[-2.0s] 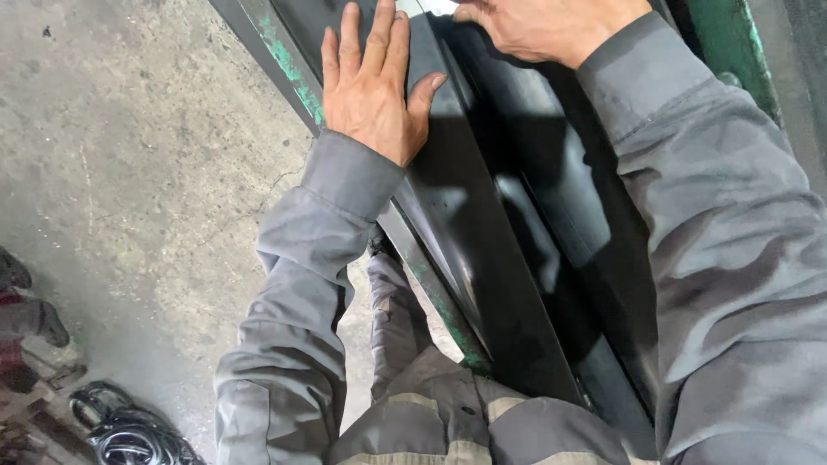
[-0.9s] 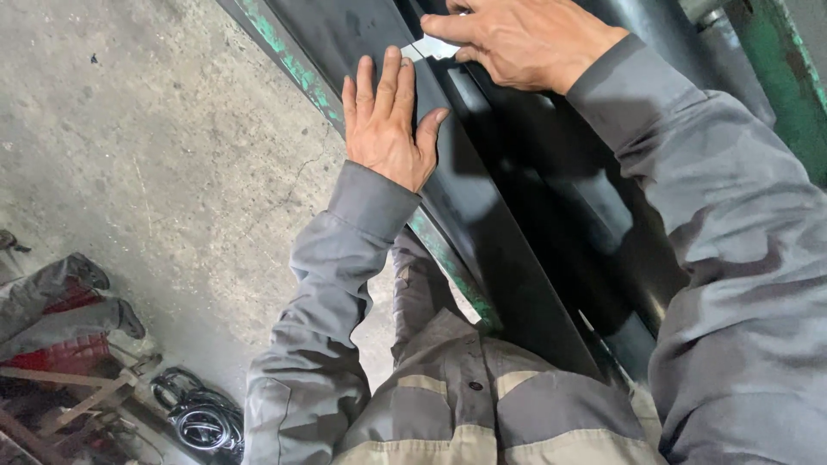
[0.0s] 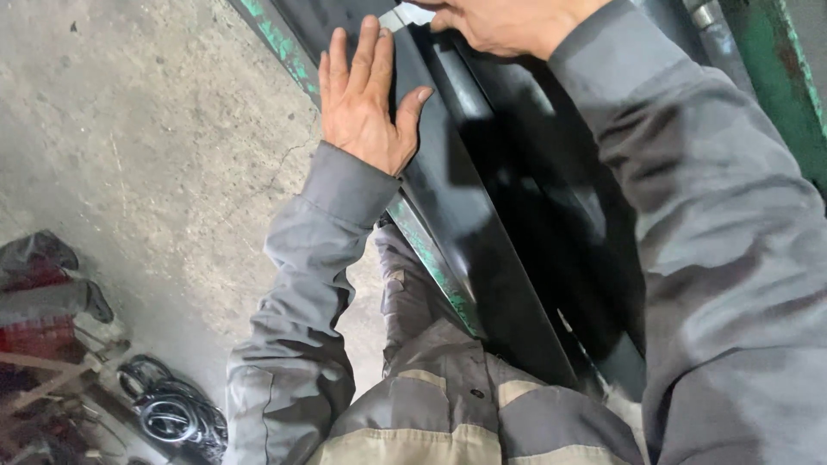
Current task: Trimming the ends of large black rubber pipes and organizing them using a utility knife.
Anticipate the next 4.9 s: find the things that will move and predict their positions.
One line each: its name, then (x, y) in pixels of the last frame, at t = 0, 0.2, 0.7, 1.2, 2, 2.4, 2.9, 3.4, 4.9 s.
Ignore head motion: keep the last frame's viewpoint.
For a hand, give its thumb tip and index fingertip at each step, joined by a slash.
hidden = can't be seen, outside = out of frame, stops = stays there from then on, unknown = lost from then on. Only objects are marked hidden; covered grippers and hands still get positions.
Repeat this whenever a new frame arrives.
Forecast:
utility knife: (416, 14) (419, 24) (443, 54) (472, 117) (516, 204) (514, 207) (499, 167) (492, 177) (607, 392)
left hand: (423, 91)/(384, 35) (425, 96)/(386, 41) (441, 120)/(407, 68) (467, 173)/(436, 123) (511, 257)/(480, 208) (518, 267)/(481, 213) (523, 261)/(483, 207) (529, 275)/(487, 221) (609, 454)/(578, 398)
right hand: (432, 27)/(429, 12) (426, 37)/(416, 11) (448, 67)/(450, 44) (481, 130)/(461, 95) (531, 217)/(510, 189) (525, 218)/(514, 192) (532, 179)/(543, 174) (538, 181)/(530, 170) (609, 397)/(598, 381)

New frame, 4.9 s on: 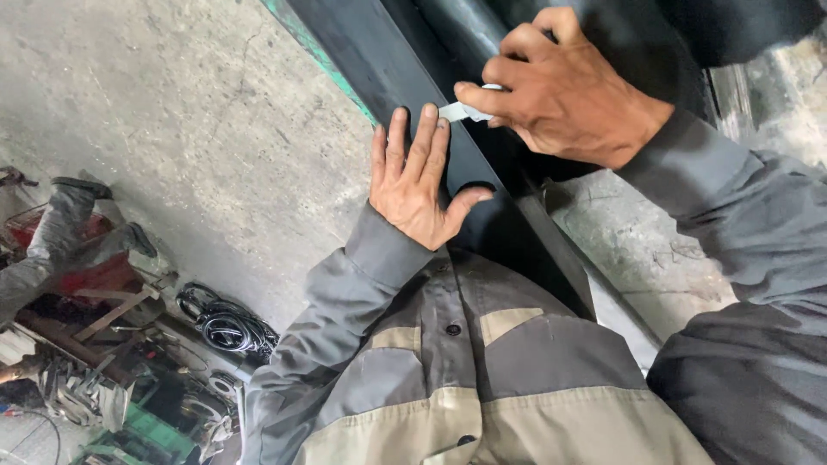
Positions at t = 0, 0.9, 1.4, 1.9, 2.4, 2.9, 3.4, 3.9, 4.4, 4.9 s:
utility knife: (478, 108) (478, 168) (499, 178) (520, 189) (541, 200) (561, 238) (605, 302) (753, 274) (655, 285) (655, 325)
left hand: (488, 190)/(439, 120) (461, 223)/(431, 161) (468, 153)/(416, 103) (523, 217)/(464, 152) (552, 268)/(495, 200) (575, 310)/(526, 244) (603, 371)/(569, 310) (609, 356)/(580, 293) (587, 380)/(603, 354) (546, 310)/(545, 266)
right hand: (486, 119)/(459, 89) (498, 179)/(478, 155) unknown

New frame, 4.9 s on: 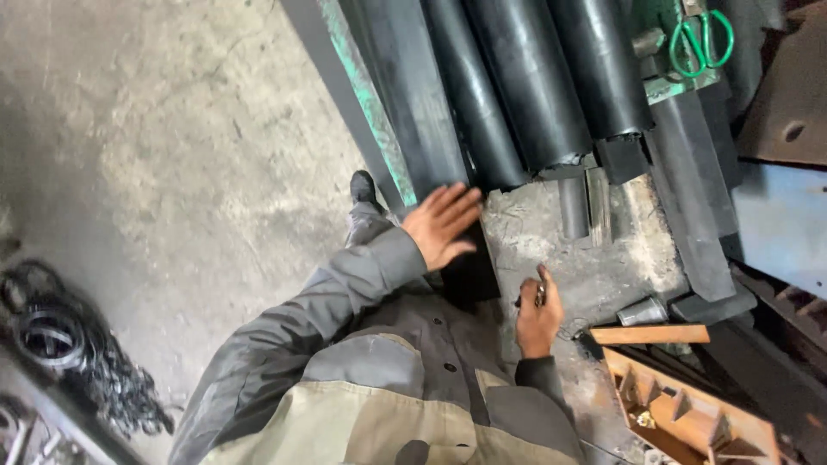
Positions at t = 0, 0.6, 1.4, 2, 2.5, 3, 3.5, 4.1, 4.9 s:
utility knife: (540, 292) (495, 291) (496, 290) (491, 302) (488, 307) (437, 332) (451, 340) (497, 327) (540, 316)
long black rubber pipe: (416, 116) (405, 80) (402, 39) outside outside (368, 57) (373, 70) (427, 66) (444, 59)
left hand: (471, 253)/(479, 210) (406, 74)/(420, 8) (440, 73)/(445, 67) (451, 36)/(453, 33) (335, 5)/(346, 19) (374, 23)/(399, 27) (322, 20)/(357, 15) (393, 26)/(376, 41) (429, 152)/(461, 120)
right hand: (529, 282)/(537, 266) (492, 272)/(505, 269) (497, 275)/(498, 274) (492, 284)/(513, 292) (487, 286)/(506, 292) (438, 304)/(457, 307) (451, 324)/(457, 320) (554, 282)/(561, 290) (572, 310)/(555, 302)

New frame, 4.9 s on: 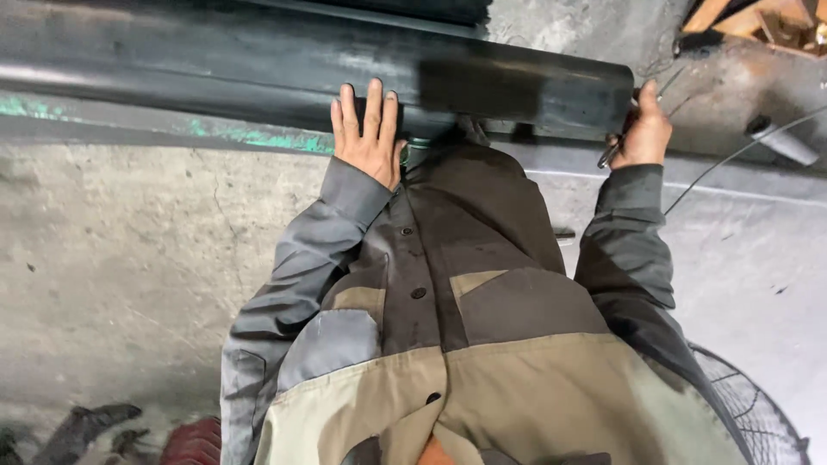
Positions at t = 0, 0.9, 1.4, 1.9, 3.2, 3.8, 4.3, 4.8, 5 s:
utility knife: (631, 119) (472, 320) (449, 358) (411, 340) (311, 294) (277, 286) (284, 298) (334, 294) (361, 287)
long black rubber pipe: (323, 71) (195, 88) (117, 118) (284, 44) (444, 102) (420, 119) (407, 118) (401, 136) (419, 145)
left hand: (402, 141)/(391, 94) (294, 109)/(278, 56) (262, 94)/(247, 60) (263, 71)/outside (397, 57)/(447, 43) (456, 95)/(515, 81) (451, 111)/(512, 90) (448, 119)/(515, 100) (460, 120)/(526, 110)
right hand: (654, 81)/(630, 92) (491, 303)/(485, 303) (459, 348)/(452, 347) (402, 348)/(398, 346) (312, 294)/(311, 288) (281, 285)/(279, 279) (282, 294)/(283, 293) (330, 289)/(330, 287) (360, 286)/(353, 283)

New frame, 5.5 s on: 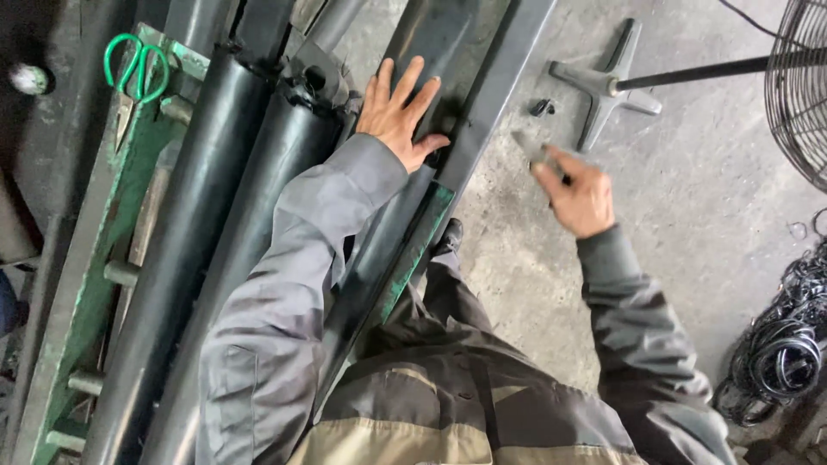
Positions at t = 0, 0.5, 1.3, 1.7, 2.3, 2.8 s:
utility knife: (543, 161) (511, 8) (505, 12) (499, 14) (494, 20) (484, 44)
long black rubber pipe: (368, 194) (377, 157) stops
left hand: (441, 140)/(434, 81) (428, 31)/outside (435, 40)/outside (433, 39)/outside (434, 43)/outside (427, 64)/(452, 16)
right hand: (538, 168)/(546, 146) (510, 18)/outside (499, 20)/(503, 6) (501, 28)/(502, 14) (500, 37)/(508, 30) (484, 59)/(487, 36)

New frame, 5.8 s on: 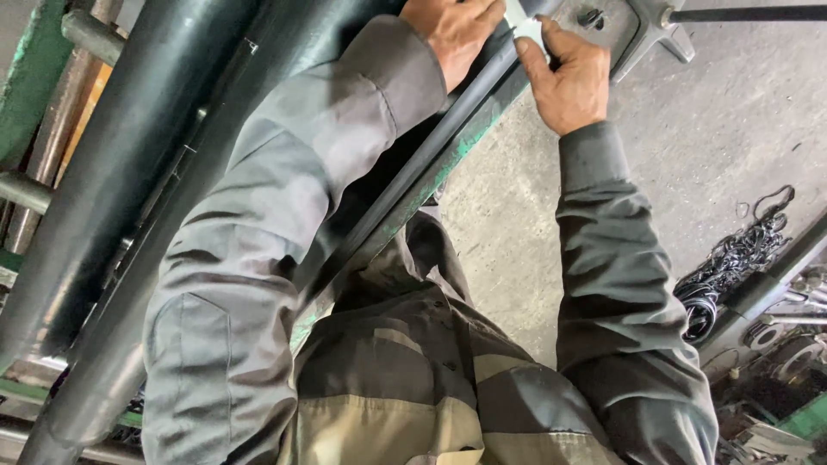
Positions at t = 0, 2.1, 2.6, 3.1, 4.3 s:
utility knife: (530, 34) (429, 147) (389, 190) (348, 237) (338, 243)
left hand: (467, 33)/(495, 1) (391, 125)/(408, 111) (354, 176)/(366, 153) (323, 224)/(332, 202) unknown
right hand: (524, 47)/(541, 17) (423, 159)/(437, 143) (382, 203)/(398, 176) (342, 250)/(356, 222) (333, 254)/(346, 237)

